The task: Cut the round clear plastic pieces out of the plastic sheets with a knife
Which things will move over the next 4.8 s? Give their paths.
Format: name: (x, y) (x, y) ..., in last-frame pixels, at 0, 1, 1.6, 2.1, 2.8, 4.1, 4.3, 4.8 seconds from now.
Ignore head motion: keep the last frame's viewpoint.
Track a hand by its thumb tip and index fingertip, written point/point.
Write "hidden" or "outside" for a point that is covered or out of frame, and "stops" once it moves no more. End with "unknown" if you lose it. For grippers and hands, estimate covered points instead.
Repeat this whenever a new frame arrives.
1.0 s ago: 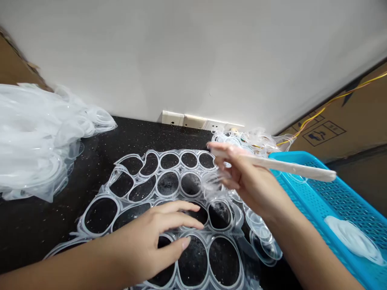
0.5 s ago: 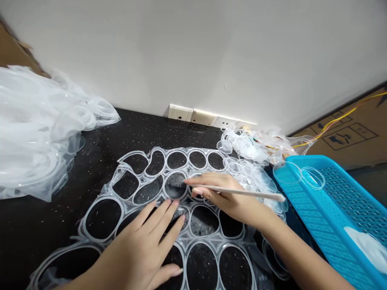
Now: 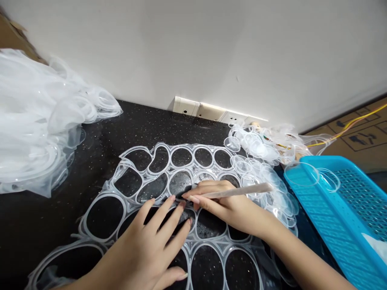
knife with long white handle: (225, 193) (244, 231) (236, 206) (236, 202) (241, 223) (354, 171) (353, 171) (311, 153)
round clear plastic piece: (181, 184) (181, 184) (181, 184) (181, 184) (181, 184) (273, 158) (261, 173) (256, 193)
left hand: (191, 270)/(190, 224) (189, 266)/(188, 225) (189, 266)/(189, 224) (189, 268)/(189, 225) (190, 275)/(190, 229) (190, 277)/(193, 233) stops
right hand: (193, 199)/(181, 202) (199, 213)/(184, 203) (197, 211)/(182, 205) (197, 208)/(182, 203) (202, 199)/(193, 191) (281, 134)/(267, 124) (266, 142)/(249, 138) (268, 140)/(238, 142)

